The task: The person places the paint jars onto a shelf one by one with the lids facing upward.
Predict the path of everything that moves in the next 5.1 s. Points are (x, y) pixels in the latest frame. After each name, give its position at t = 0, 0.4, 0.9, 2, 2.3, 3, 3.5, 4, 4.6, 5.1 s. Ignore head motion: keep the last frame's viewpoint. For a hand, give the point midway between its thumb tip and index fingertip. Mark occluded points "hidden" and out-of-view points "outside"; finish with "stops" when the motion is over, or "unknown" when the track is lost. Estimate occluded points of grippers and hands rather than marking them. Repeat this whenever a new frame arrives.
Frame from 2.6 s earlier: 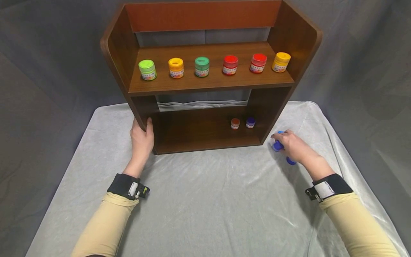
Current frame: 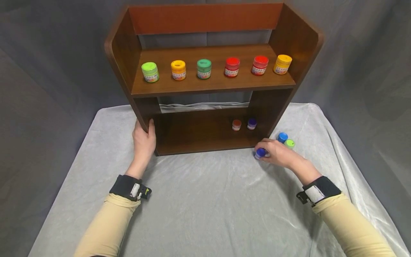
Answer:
dark blue paint jar: (260, 153) (255, 150) (251, 146) (231, 128) (226, 126) (220, 127) stops
right hand: (255, 153) (250, 150) (247, 145) (229, 128) (224, 126) (218, 126) (218, 126) (219, 127) (218, 124) (224, 126)

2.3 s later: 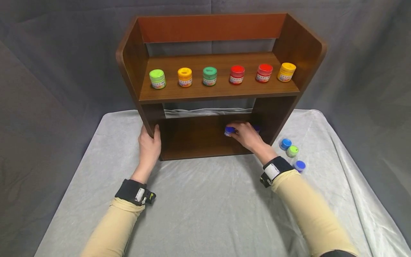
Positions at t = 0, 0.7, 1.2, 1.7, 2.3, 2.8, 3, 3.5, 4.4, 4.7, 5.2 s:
right hand: (227, 131) (222, 131) (222, 131) (222, 132) (222, 129) (228, 131) (233, 135) (255, 150) (279, 141) stops

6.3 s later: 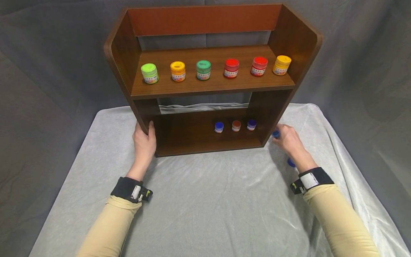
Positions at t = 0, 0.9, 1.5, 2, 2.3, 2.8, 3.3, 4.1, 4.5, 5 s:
light blue paint jar: (276, 134) (274, 140) (275, 141) (274, 144) (267, 151) (253, 145) (241, 139) (217, 133) (208, 132) (204, 131)
right hand: (271, 135) (269, 140) (271, 139) (269, 143) (262, 150) (249, 145) (236, 137) (216, 132) (208, 131) (204, 131)

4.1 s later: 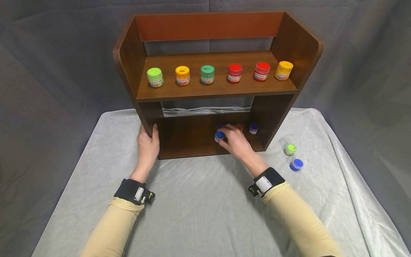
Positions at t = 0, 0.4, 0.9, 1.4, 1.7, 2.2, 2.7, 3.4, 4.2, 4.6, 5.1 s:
light blue paint jar: (220, 136) (211, 135) (207, 134) stops
right hand: (218, 135) (210, 134) (206, 134) (206, 134) (206, 133) (206, 132) (206, 131) (218, 139) (254, 157) (276, 151) (285, 146)

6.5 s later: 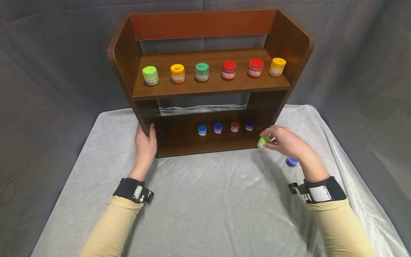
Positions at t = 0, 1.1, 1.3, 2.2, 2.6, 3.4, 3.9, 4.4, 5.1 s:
lime green paint jar: (263, 142) (222, 132) (213, 131) (192, 133) (187, 134) (183, 132) stops
right hand: (261, 141) (221, 131) (213, 130) (191, 132) (187, 133) (183, 132) stops

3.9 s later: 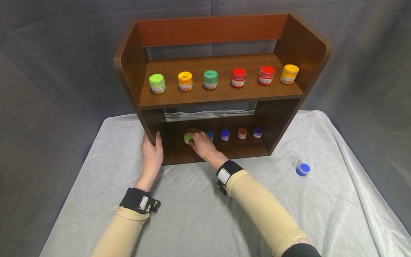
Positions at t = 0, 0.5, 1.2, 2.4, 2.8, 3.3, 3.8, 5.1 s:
right hand: (189, 138) (189, 138) (189, 138) (210, 140) (220, 150) (240, 157) (264, 159) (296, 168)

